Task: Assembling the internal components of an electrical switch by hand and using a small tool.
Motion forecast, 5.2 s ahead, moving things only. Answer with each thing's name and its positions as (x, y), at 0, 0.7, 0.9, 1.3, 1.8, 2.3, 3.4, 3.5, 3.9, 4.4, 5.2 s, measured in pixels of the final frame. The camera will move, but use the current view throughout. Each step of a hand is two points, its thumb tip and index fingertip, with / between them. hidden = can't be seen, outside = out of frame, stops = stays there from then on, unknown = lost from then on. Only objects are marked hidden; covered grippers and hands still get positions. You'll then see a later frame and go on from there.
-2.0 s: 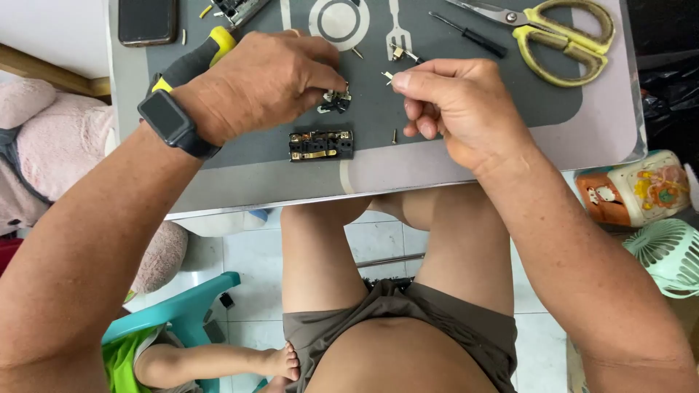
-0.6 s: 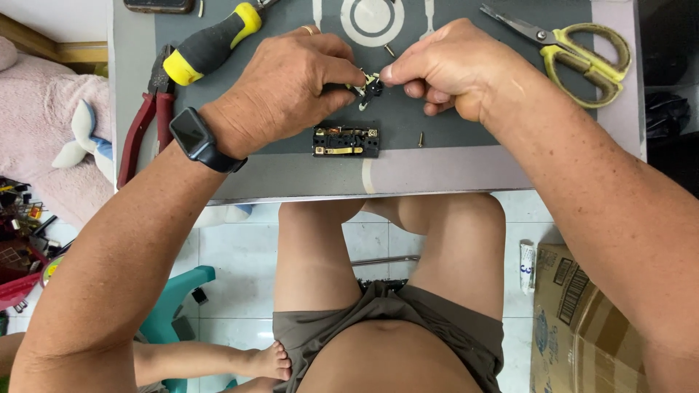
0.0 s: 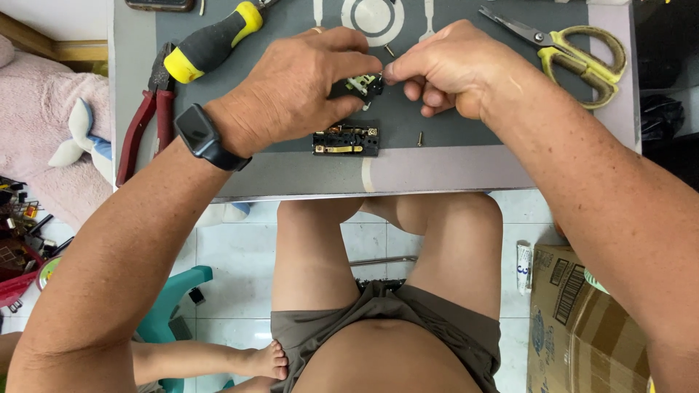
metal switch mechanism with black lever: (365, 86) (367, 90) (367, 90) (367, 90) (367, 90) (367, 90) (373, 90) (369, 89) (377, 95) stops
small silver metal clip: hidden hidden hidden (377, 79) (377, 69) (391, 79) (385, 82) (384, 81) (385, 85) stops
left hand: (348, 101)/(376, 69) (341, 66)/(365, 57) (356, 58)/(370, 58) (359, 44)/(352, 44) (347, 53)/(357, 43) (343, 92)/(367, 58) (350, 92)/(377, 76) (340, 91)/(368, 66) (351, 100)/(373, 89) (361, 89)/(385, 76) (363, 92)/(382, 73)
right hand: (392, 74)/(396, 79) (396, 79)/(390, 67) (388, 80)/(398, 81) (384, 82)/(395, 80) (389, 71)/(393, 76) (406, 81)/(407, 86) (401, 83)/(405, 92) (399, 84)/(402, 90) (398, 86)/(402, 93) (398, 88)/(410, 98) (402, 90)/(401, 96)

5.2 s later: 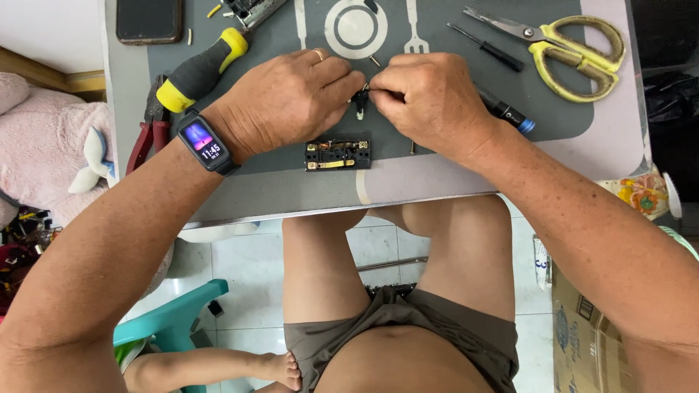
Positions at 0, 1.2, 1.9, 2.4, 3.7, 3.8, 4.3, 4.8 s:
metal switch mechanism with black lever: (359, 98) (354, 77) (345, 90) (330, 112) (329, 135) (326, 137) (311, 130) (325, 142)
left hand: (341, 95)/(358, 74) (343, 87)/(351, 82) (339, 76)/(347, 85) (325, 102)/(339, 92) (318, 140)/(336, 119) (320, 138)/(334, 126) (305, 121)/(322, 112) (317, 140)/(330, 132)
right hand: (381, 89)/(380, 95) (379, 96)/(369, 89) (386, 137)/(372, 102) (412, 155)/(400, 139) (355, 159)/(356, 133) (354, 160)/(357, 136) (347, 159)/(354, 135) (353, 163)/(354, 131)

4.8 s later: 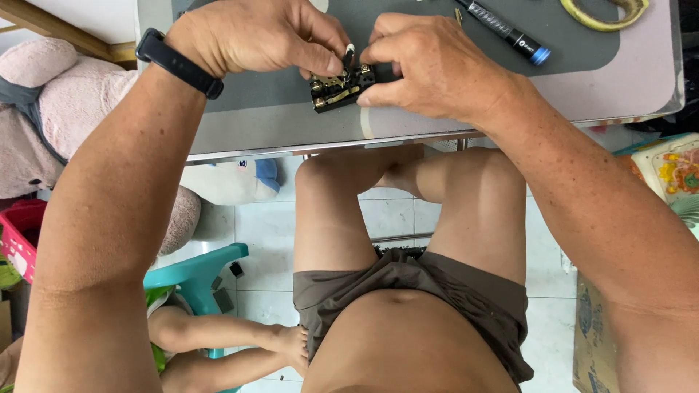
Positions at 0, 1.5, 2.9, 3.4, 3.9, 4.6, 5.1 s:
metal switch mechanism with black lever: (342, 72) (344, 73) (324, 59) (318, 53) (329, 44) (335, 46) (340, 45)
left hand: (335, 70)/(348, 66) (330, 78)/(338, 78) (320, 54)/(325, 51) (311, 47)/(323, 32) (318, 45)/(328, 25) (326, 62)/(340, 43) (332, 55)/(347, 38)
right hand: (369, 99)/(371, 66) (368, 95)/(363, 65) (368, 105)/(366, 68) (365, 92)/(355, 44) (358, 60)/(350, 49) (361, 51)/(353, 37) (366, 45)/(353, 9)

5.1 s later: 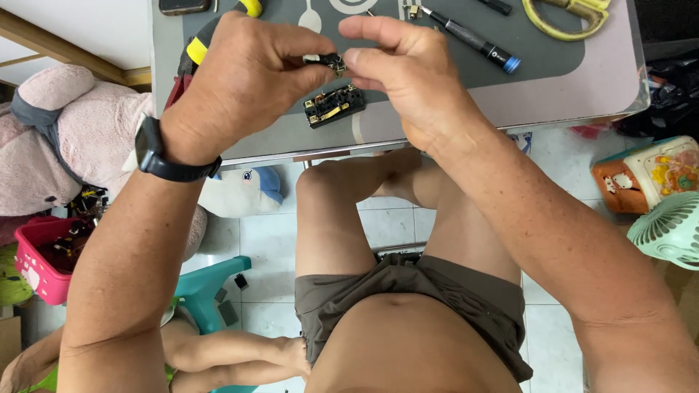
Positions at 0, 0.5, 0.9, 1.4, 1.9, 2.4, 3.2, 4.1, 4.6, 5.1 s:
metal switch mechanism with black lever: (331, 62) (327, 71) (320, 65) (320, 70) (316, 73) (314, 79) (325, 71) (331, 75) (321, 78) (319, 78)
left hand: (324, 72)/(337, 56) (318, 79)/(333, 58) (312, 70)/(328, 55) (309, 82)/(320, 62) (309, 88)/(315, 57) (313, 97)/(315, 54) (301, 80)/(325, 50) (317, 84)/(327, 51) (311, 91)/(320, 80) (315, 89)/(327, 67)
right hand: (354, 61)/(342, 29) (348, 66)/(337, 27) (341, 59)/(329, 25) (339, 68)/(334, 33) (336, 72)/(338, 17) (336, 76)/(337, 23) (353, 62)/(350, 8) (351, 79)/(355, 17) (341, 74)/(342, 32) (341, 72)/(335, 33)

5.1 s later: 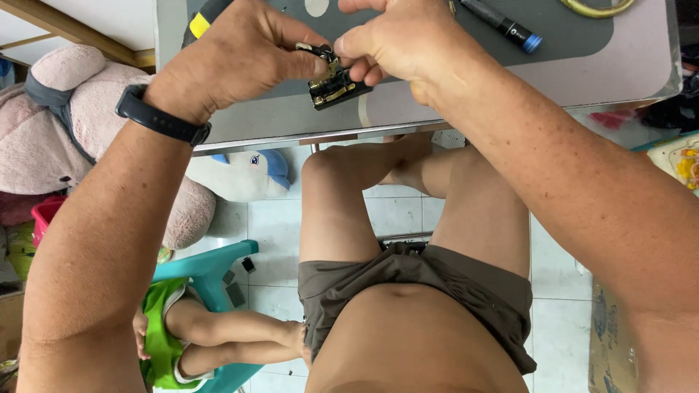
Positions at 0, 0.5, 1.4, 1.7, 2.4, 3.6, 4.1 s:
metal switch mechanism with black lever: (324, 58) (325, 54) (324, 60) (327, 65) (328, 71) stops
left hand: (320, 70)/(333, 46) (320, 68)/(329, 45) (323, 75)/(338, 50) (329, 80)/(342, 57) (335, 83)/(341, 58) (321, 70)/(332, 47) (314, 77)/(329, 54)
right hand: (347, 51)/(342, 9) (344, 48)/(345, 61) (343, 49)/(345, 62) (347, 55)/(352, 67) (346, 59)/(351, 69) (353, 57)/(357, 68) (352, 61)/(347, 66)

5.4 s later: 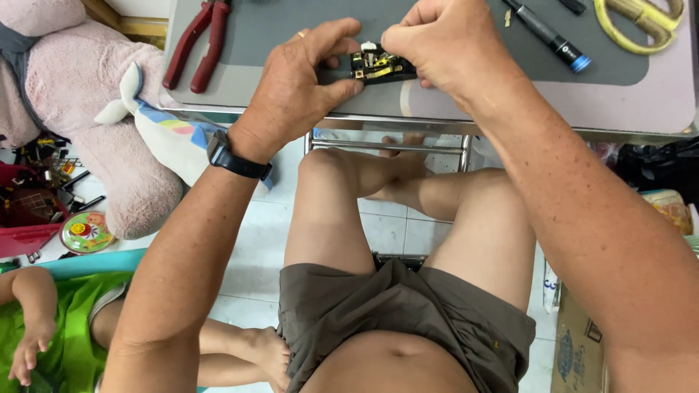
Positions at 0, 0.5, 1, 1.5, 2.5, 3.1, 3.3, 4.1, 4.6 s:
metal switch mechanism with black lever: (375, 57) (371, 53) (373, 55) (369, 54) (358, 51) (356, 55) (356, 53) (366, 57) (365, 48)
black switch base with brass contacts: (383, 68) (381, 64) (384, 66) (380, 66) (371, 64) (367, 68) (368, 67) (361, 76) (361, 76)
left hand: (352, 92)/(356, 25) (356, 84)/(350, 18) (350, 88)/(348, 30) (339, 84)/(349, 29) (345, 75)/(349, 42) (340, 86)/(344, 39) (344, 82)/(341, 39) (355, 70)/(359, 55) (356, 90)/(386, 3)
right hand: (394, 43)/(397, 49) (384, 36)/(397, 47) (384, 36)/(394, 46) (385, 38)/(393, 44) (380, 35)/(385, 33) (376, 25)/(388, 36) (374, 30)/(384, 35) (377, 30)/(393, 66) (430, 238)/(428, 226)

